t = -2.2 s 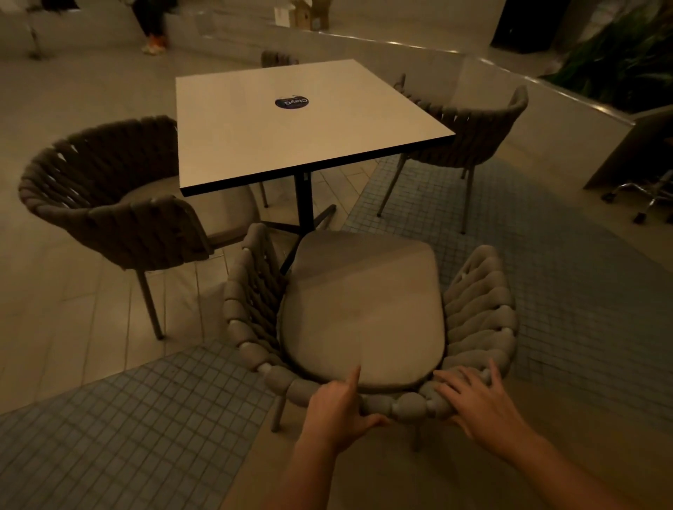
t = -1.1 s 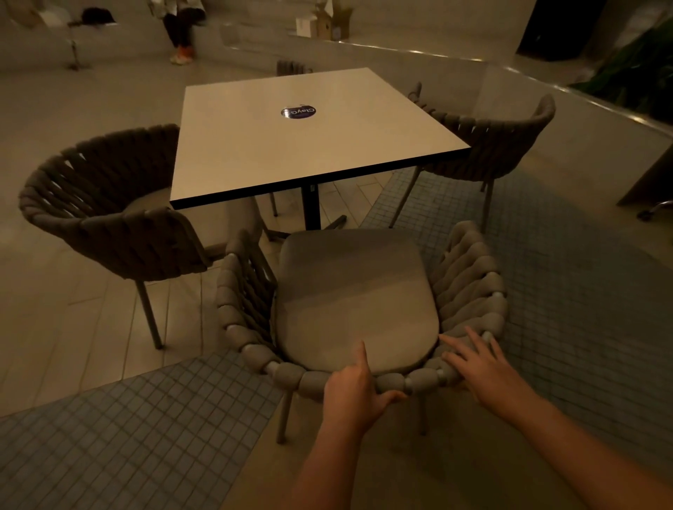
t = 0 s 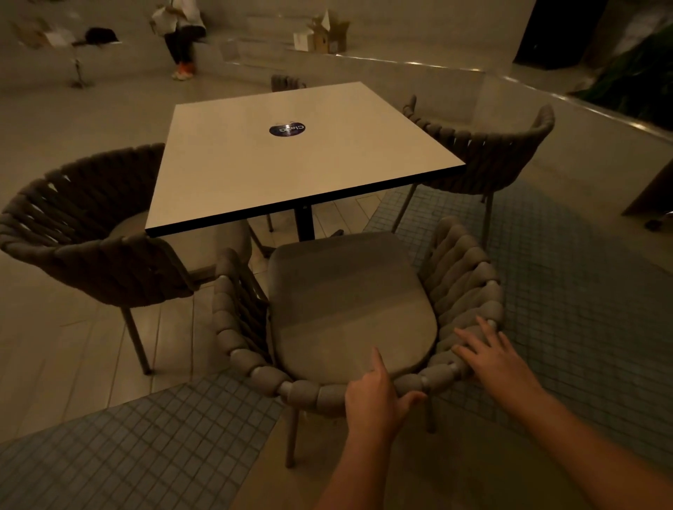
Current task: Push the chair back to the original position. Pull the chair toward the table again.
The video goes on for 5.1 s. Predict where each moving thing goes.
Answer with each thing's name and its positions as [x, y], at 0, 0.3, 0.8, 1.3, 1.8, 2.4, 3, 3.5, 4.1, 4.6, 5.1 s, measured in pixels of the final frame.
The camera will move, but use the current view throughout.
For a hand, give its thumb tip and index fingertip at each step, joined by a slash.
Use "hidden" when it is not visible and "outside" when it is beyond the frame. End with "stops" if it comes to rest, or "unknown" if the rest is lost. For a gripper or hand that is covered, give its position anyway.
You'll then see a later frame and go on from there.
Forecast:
gray woven chair with cushion: [353, 313] [356, 307] [361, 300] [371, 292] [380, 291] [377, 295] [382, 283] [389, 281] [313, 309] stops
left hand: [422, 390]/[366, 339] [428, 381]/[377, 336] [434, 376]/[399, 371] [449, 361]/[412, 360] [432, 370]/[395, 336] [385, 372]/[354, 350] [404, 357]/[370, 337] [412, 347]/[377, 318] [488, 251]/[454, 210] [527, 169]/[503, 133] [516, 116]/[499, 91]
right hand: [467, 367]/[446, 339] [472, 353]/[452, 331] [479, 344]/[456, 322] [485, 330]/[464, 310] [443, 372]/[419, 326] [412, 368]/[398, 341] [428, 351]/[413, 326] [430, 347]/[414, 320] [515, 255]/[524, 212] [544, 183]/[557, 148] [534, 123]/[547, 96]

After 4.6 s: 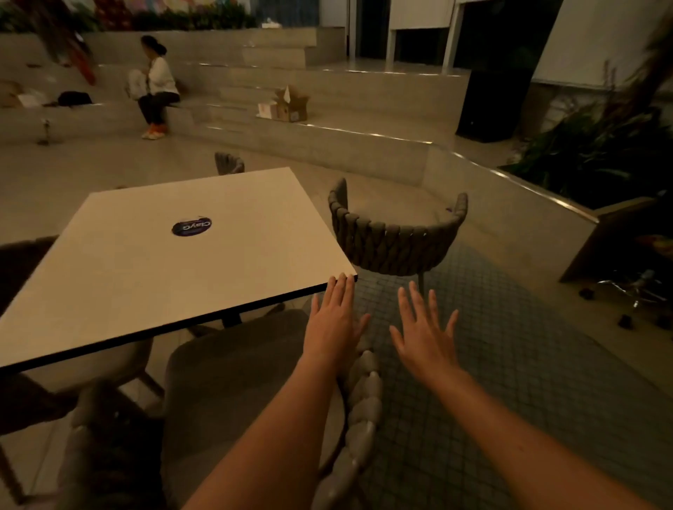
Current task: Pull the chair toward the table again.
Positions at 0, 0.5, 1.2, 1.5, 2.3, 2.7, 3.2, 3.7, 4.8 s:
left hand: [370, 310]/[349, 271] [393, 235]/[379, 209] [415, 205]/[401, 189] [408, 206]/[396, 192] [397, 225]/[388, 210] [394, 225]/[389, 215] [395, 225]/[389, 218] [400, 231]/[391, 226] [426, 242]/[413, 241]
right hand: [391, 322]/[405, 285] [412, 240]/[424, 214] [430, 212]/[435, 193] [421, 213]/[427, 196] [403, 231]/[408, 219] [404, 231]/[410, 226] [406, 233]/[410, 229] [418, 245]/[419, 234] [439, 247]/[432, 240]

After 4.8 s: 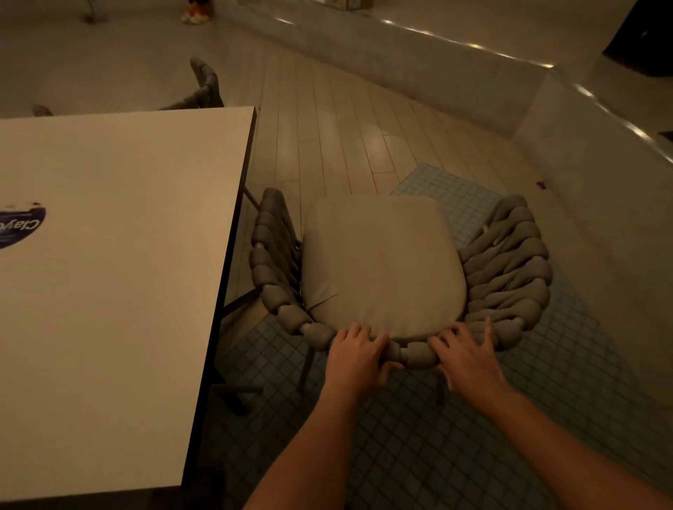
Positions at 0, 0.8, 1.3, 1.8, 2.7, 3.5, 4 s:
gray woven chair with creased cushion: [387, 276] [386, 288] [391, 288] [396, 287] [403, 285] [427, 287] [423, 293]
left hand: [401, 362]/[380, 342] [429, 388]/[407, 367] [432, 387]/[409, 367] [485, 367]/[454, 313] [458, 379]/[414, 323] [463, 380]/[417, 351] [471, 380]/[427, 370]
right hand: [434, 366]/[428, 339] [495, 420]/[472, 378] [494, 419]/[474, 380] [477, 383]/[458, 319] [548, 387]/[517, 337] [541, 379]/[506, 337] [548, 369]/[517, 342]

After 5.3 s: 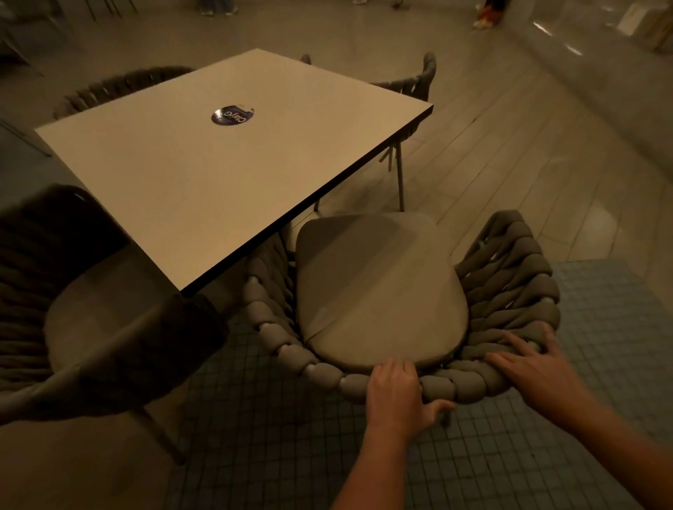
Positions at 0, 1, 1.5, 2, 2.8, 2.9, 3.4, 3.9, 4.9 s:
gray woven chair with creased cushion: [385, 300] [392, 296] [399, 281] [399, 281] [410, 298] [408, 300] [410, 298] [414, 296] [419, 279]
left hand: [451, 401]/[410, 375] [472, 350]/[444, 301] [451, 323]/[422, 282] [423, 319]/[386, 283] [388, 393]/[352, 347] [387, 394]/[349, 349] [380, 394]/[352, 362] [405, 384]/[373, 360] [480, 357]/[439, 343]
right hand: [514, 369]/[482, 345] [526, 387]/[472, 322] [489, 371]/[445, 312] [460, 362]/[428, 302] [417, 399]/[397, 353] [415, 398]/[398, 356] [417, 389]/[404, 365] [442, 377]/[422, 357] [504, 340]/[474, 325]

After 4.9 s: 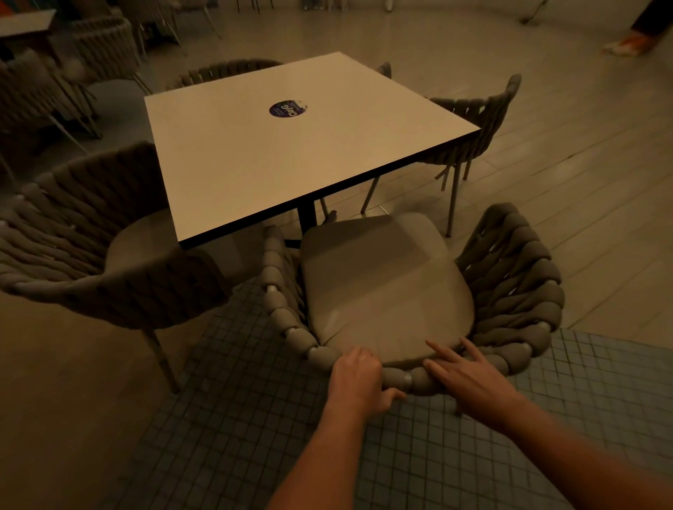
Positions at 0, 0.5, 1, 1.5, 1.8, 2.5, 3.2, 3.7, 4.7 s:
gray woven chair with creased cushion: [391, 297] [392, 282] [395, 280] [402, 279] [405, 279] [403, 280] [400, 268] [396, 266] [398, 257]
left hand: [404, 386]/[374, 360] [419, 366]/[388, 344] [451, 368]/[423, 331] [506, 347]/[468, 306] [518, 350]/[477, 316] [506, 346]/[475, 341] [518, 312]/[486, 309] [520, 304]/[489, 300] [531, 280]/[500, 279]
right hand: [442, 382]/[420, 357] [460, 354]/[433, 335] [473, 369]/[460, 315] [510, 348]/[491, 298] [526, 336]/[505, 293] [526, 326]/[510, 307] [531, 290]/[511, 277] [536, 281]/[509, 265] [540, 257]/[517, 243]

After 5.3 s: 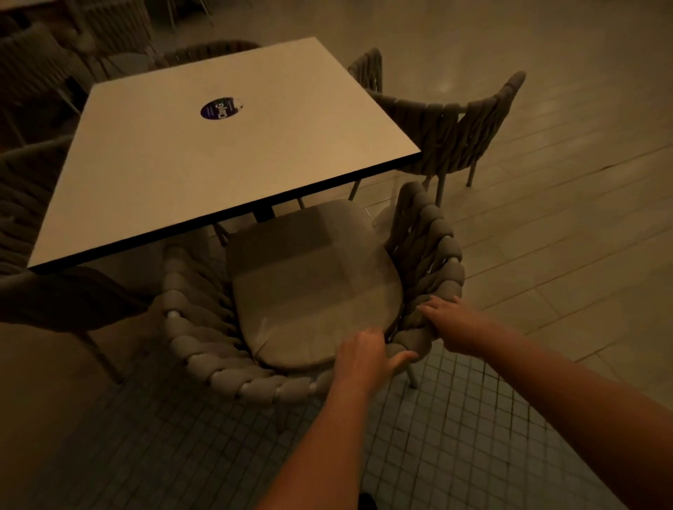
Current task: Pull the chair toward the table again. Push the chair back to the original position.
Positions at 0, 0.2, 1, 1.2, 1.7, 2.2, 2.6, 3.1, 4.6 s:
gray woven chair with creased cushion: [313, 291] [295, 277] stops
gray woven chair with cushion: [436, 128] [436, 128] [436, 128] [436, 128] [436, 128] [436, 128] [436, 128] [431, 114] [441, 129]
left hand: [414, 351]/[380, 335] [404, 307]/[378, 275] [452, 144]/[428, 116] [475, 115]/[451, 90] [487, 71]/[469, 46] [465, 74]/[451, 51] [456, 98]/[440, 74] [441, 115]/[429, 102] [490, 126]/[469, 122]
right hand: [439, 331]/[411, 300] [428, 303]/[412, 265] [466, 143]/[474, 109] [485, 117]/[493, 82] [501, 73]/[508, 41] [481, 65]/[484, 42] [462, 94]/[466, 71] [459, 115]/[456, 99] [513, 121]/[503, 120]

